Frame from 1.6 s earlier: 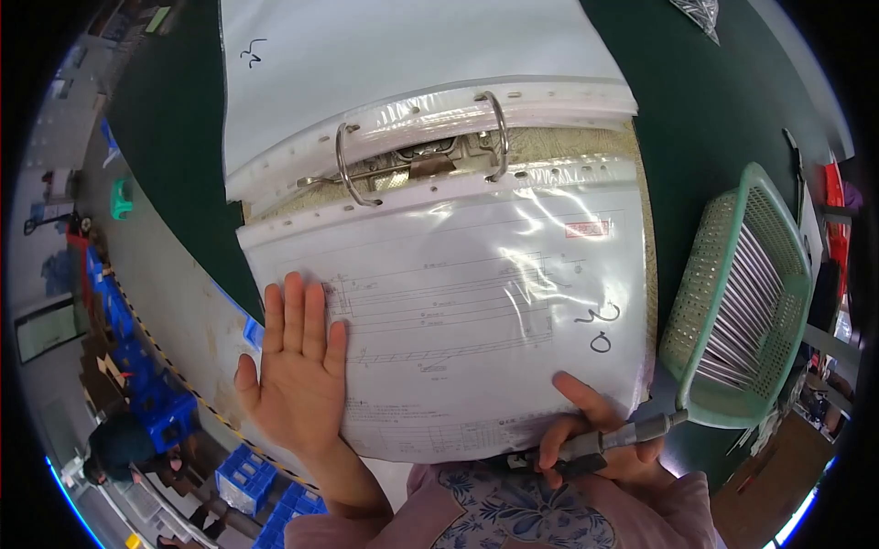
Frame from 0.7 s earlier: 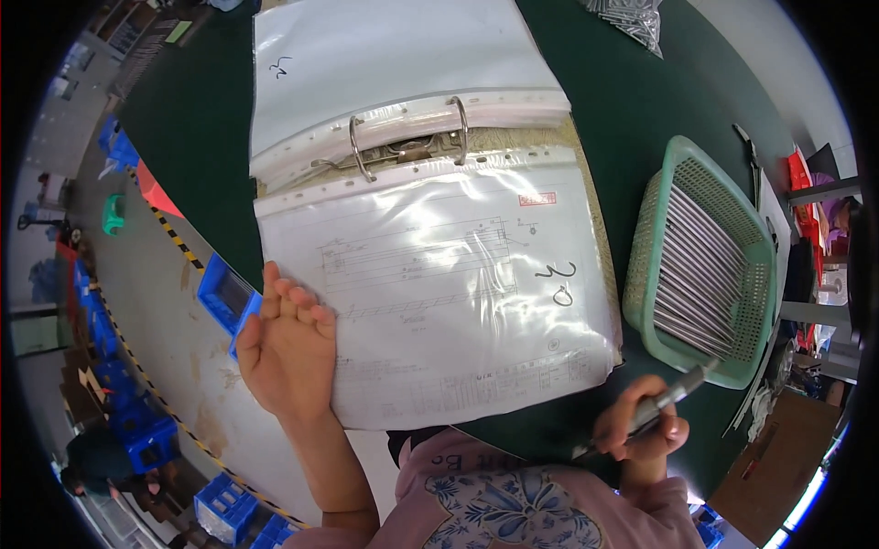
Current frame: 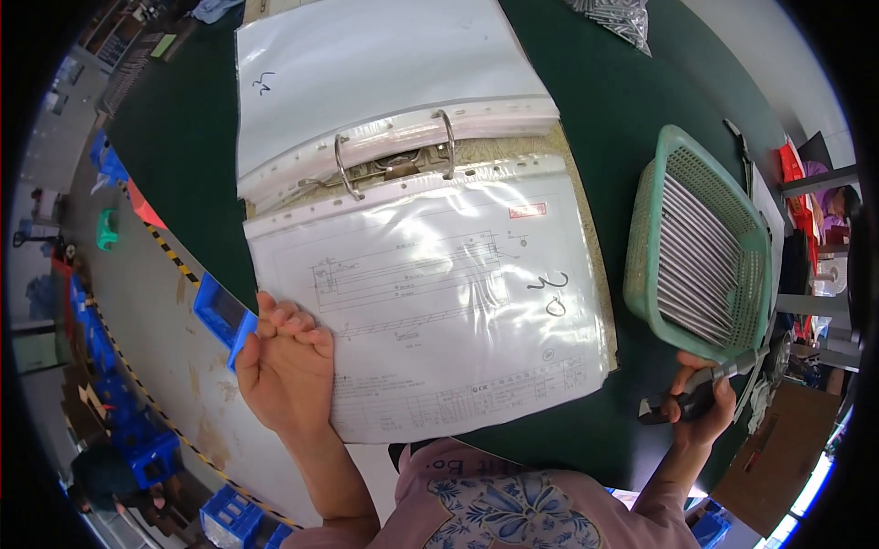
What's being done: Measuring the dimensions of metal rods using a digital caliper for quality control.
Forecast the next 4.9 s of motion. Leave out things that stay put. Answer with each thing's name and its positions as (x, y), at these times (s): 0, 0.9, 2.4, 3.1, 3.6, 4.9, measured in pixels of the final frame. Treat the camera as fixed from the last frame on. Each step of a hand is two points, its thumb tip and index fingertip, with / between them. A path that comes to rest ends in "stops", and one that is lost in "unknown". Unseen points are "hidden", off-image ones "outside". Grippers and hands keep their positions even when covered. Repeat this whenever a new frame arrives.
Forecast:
grey digital micrometer: (694, 395) (702, 426) hidden hidden (750, 399) (750, 399)
digital caliper: hidden hidden hidden hidden (778, 269) (828, 313)
left hand: (247, 340)/(262, 296) (250, 339)/(260, 299) (447, 399)/(431, 367) (335, 359)/(331, 347) (323, 320)/(314, 297) (691, 243)/(689, 239)
right hand: (728, 381)/(684, 355) (722, 389)/(713, 396) (735, 336)/(743, 335) (740, 349)/(746, 350) (730, 360)/(733, 358) (803, 321)/(809, 315)

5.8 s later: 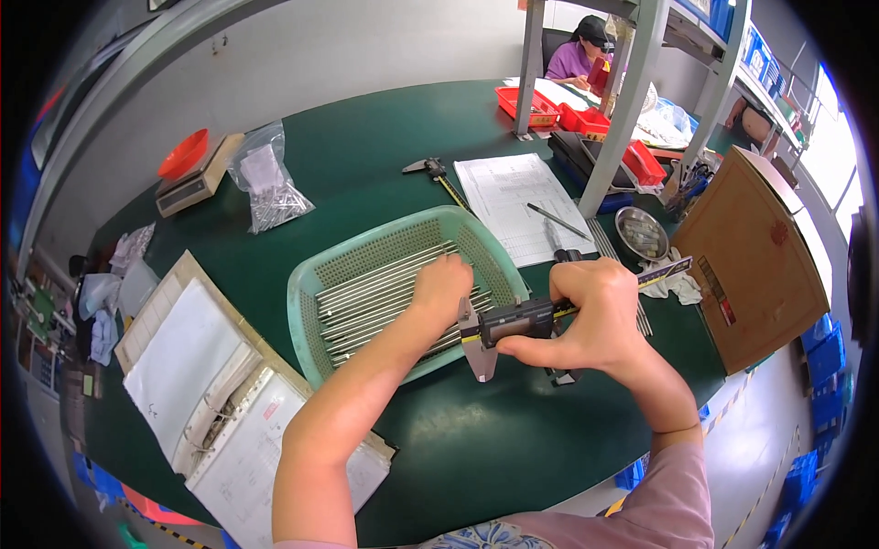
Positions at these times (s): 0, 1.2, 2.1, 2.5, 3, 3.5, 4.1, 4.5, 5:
digital caliper: (533, 320) (301, 451) (324, 478) (339, 495) (338, 502) (343, 509) (325, 497) stops
shiny metal rod: hidden (274, 542) (303, 540) (318, 466) (309, 469) (313, 465) (320, 465) (323, 460) (319, 467)
left hand: (456, 285)/(456, 282) outside outside/(293, 548) (284, 490)/(319, 467) (283, 497)/(309, 462) (282, 498)/(317, 455) (288, 499)/(318, 468) (287, 502)/(313, 470) (299, 495)/(323, 467)
right hand: (512, 345)/(575, 311) (359, 454)/(374, 395) (376, 468)/(391, 402) (392, 481)/(401, 421) (389, 487)/(383, 442) (393, 496)/(390, 445) (370, 481)/(376, 443) (367, 483)/(372, 446) (378, 479)/(380, 436)

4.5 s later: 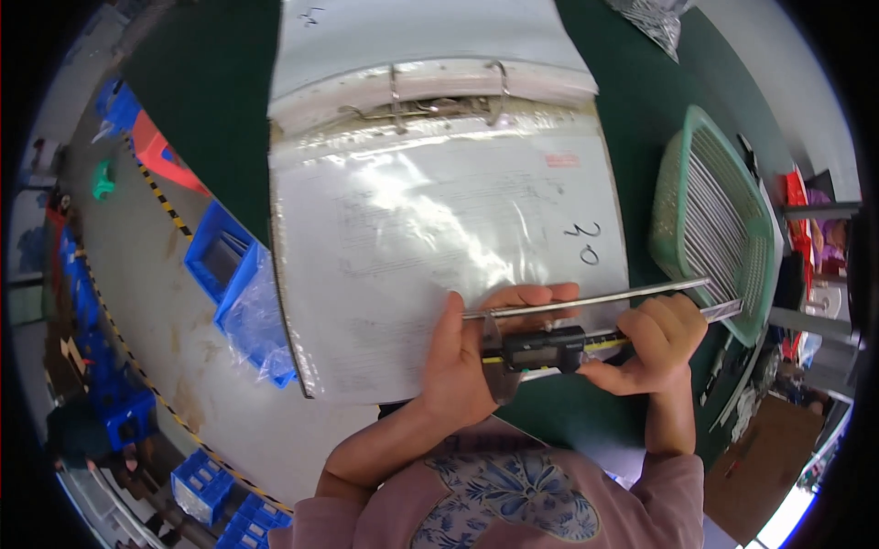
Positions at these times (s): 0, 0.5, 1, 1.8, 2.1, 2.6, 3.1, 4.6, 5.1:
digital caliper: (556, 349) (582, 356) (576, 354) (565, 370) (568, 360) (566, 361) (562, 360) (579, 354) (579, 353)
left hand: (445, 290)/(541, 289) (476, 295)/(569, 303) (469, 291)/(570, 306) (458, 293)/(559, 288) (457, 293)/(559, 290) (457, 292)/(561, 294) (454, 289)/(560, 294) (472, 291)/(572, 295) unknown
right hand: (579, 355)/(633, 331) (593, 361)/(643, 328) (588, 360)/(644, 326) (582, 374)/(636, 346) (581, 374)/(636, 344) (580, 376)/(632, 340) (588, 370)/(630, 345) (596, 365)/(634, 331) (595, 366)/(633, 332)

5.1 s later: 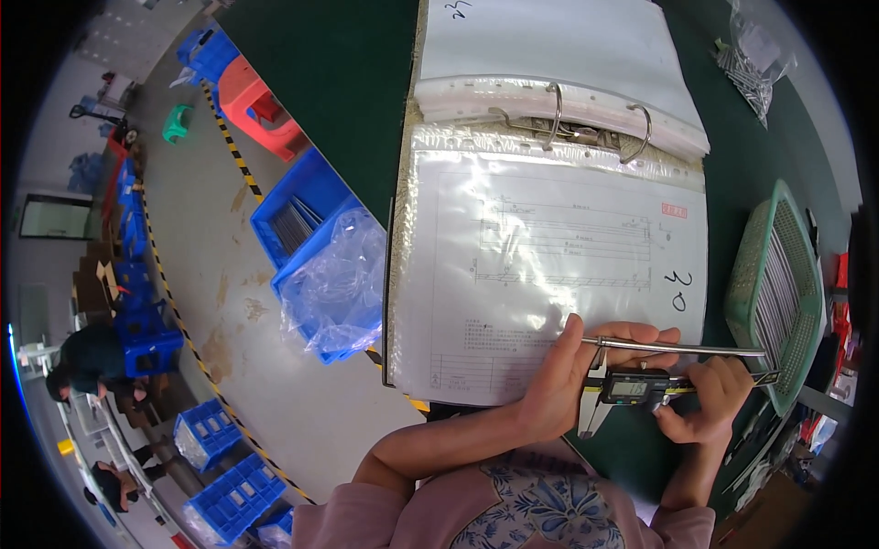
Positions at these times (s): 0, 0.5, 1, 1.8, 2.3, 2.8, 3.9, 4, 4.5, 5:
digital caliper: (644, 387) (635, 394) (634, 395) (643, 388) (643, 392) (633, 390) (595, 115) (595, 122) (636, 127) (654, 434)
right hand: (656, 402)/(694, 376) (642, 407)/(696, 388) (642, 410)/(698, 390) (647, 403)/(698, 380) (647, 404)/(698, 382) (641, 407)/(685, 373) (620, 151)/(652, 123) (619, 159)/(648, 128) (662, 164)/(691, 120) (650, 445)/(707, 418)

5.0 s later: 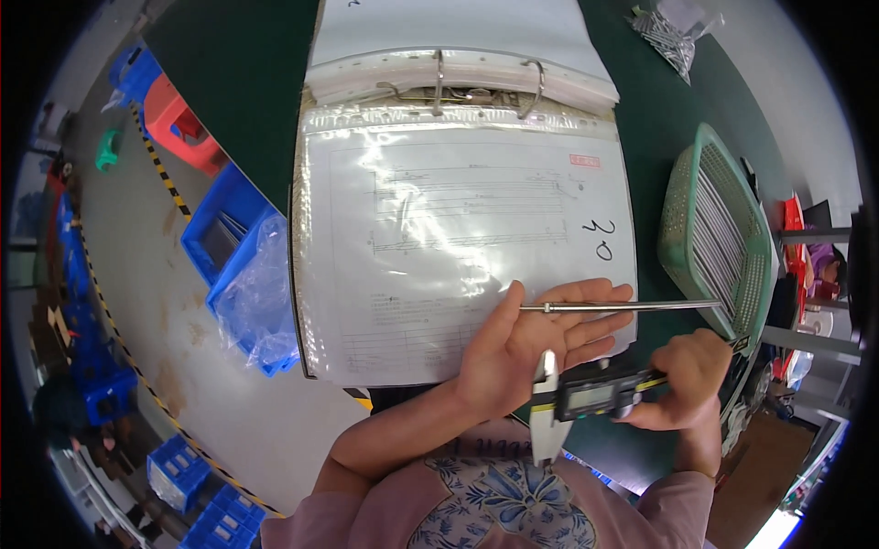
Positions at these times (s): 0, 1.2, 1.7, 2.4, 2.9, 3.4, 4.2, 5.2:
digital caliper: (607, 395) (576, 371) (566, 369) (586, 363) (580, 365) (578, 366) (587, 361) (589, 360)
left hand: (516, 273)/(609, 283) (522, 283)/(608, 289) (513, 283)/(600, 285) (531, 283)/(614, 288) stops
right hand: (605, 407)/(663, 370) (594, 387)/(630, 358) (593, 383)/(625, 354) (593, 377)/(641, 350) (592, 382)/(645, 352) (600, 381)/(634, 351) (601, 375)/(637, 346) (601, 374)/(636, 342)

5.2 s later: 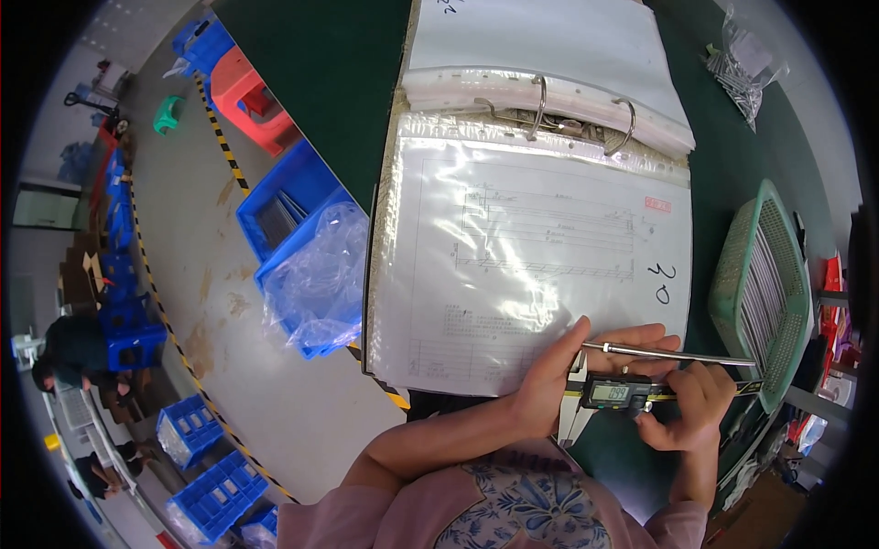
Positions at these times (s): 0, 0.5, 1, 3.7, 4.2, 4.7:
digital caliper: (628, 393) (625, 394) (620, 393) (602, 399) stops

